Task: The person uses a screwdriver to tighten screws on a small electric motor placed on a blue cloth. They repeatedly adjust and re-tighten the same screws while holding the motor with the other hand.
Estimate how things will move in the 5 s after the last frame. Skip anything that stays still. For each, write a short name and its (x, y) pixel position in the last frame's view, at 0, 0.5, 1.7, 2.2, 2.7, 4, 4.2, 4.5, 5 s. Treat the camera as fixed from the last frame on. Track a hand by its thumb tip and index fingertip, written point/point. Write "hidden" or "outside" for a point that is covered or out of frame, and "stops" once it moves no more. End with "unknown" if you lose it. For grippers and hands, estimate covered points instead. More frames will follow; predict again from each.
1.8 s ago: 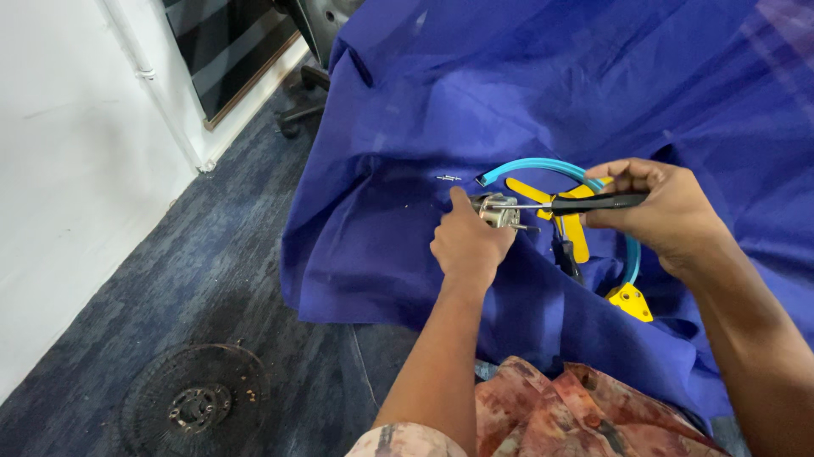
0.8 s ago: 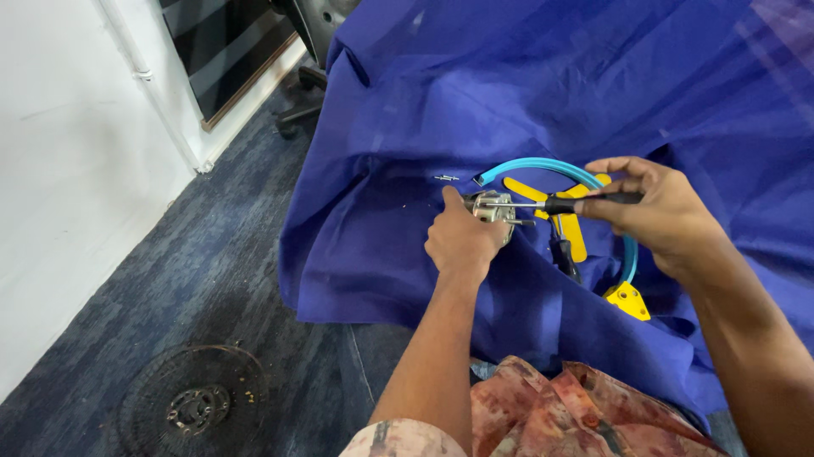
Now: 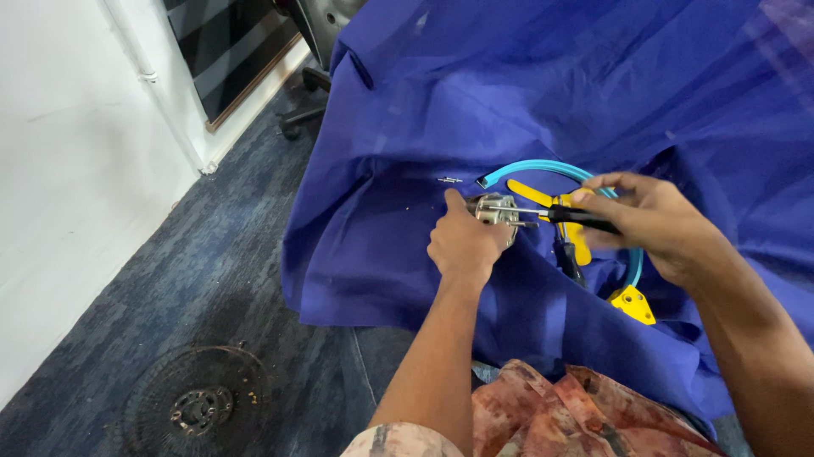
right hand: (587, 202)/(587, 195) (585, 216)/(592, 187) (590, 194)/(581, 205) (578, 208)/(587, 196) (575, 208)/(588, 183) (578, 190)/(581, 214) (588, 207)/(595, 190) (580, 206)/(589, 185) (574, 223)/(579, 194)

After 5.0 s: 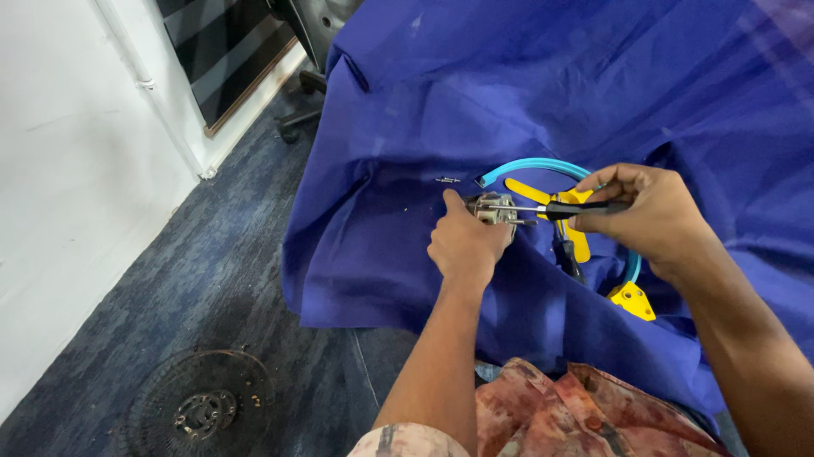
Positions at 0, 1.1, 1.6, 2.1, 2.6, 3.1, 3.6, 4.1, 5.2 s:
black-handled screwdriver: (560, 209) (562, 211) (573, 204) (574, 203) (578, 200) (582, 195) (571, 208) (579, 191) (577, 186)
right hand: (573, 222)/(577, 192) (584, 223)/(581, 202) (600, 211)/(606, 197) (614, 178)/(620, 200) (617, 174)/(619, 194) (623, 165)/(625, 177) (622, 167)/(628, 176) (613, 185)/(622, 164) (614, 180)/(624, 159)

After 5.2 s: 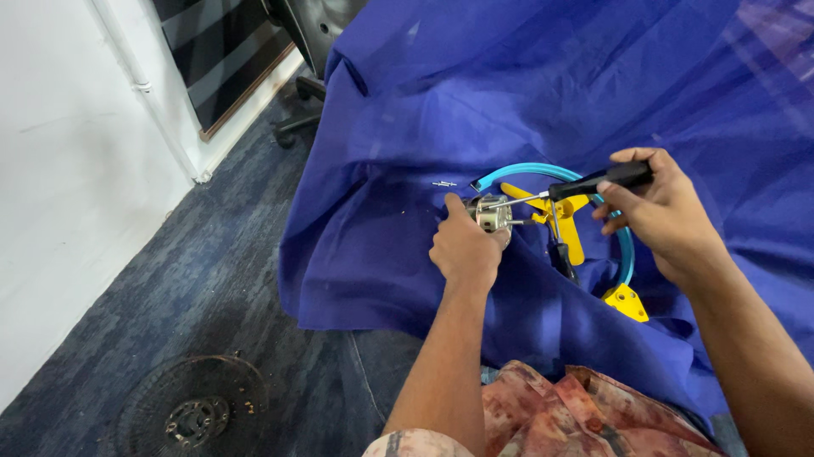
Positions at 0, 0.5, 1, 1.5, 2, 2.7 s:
right hand: (605, 182)/(614, 163) (598, 188)/(609, 171) (602, 187)/(609, 178) (600, 182)/(608, 179) (605, 171)/(601, 178) (603, 188)/(614, 166)

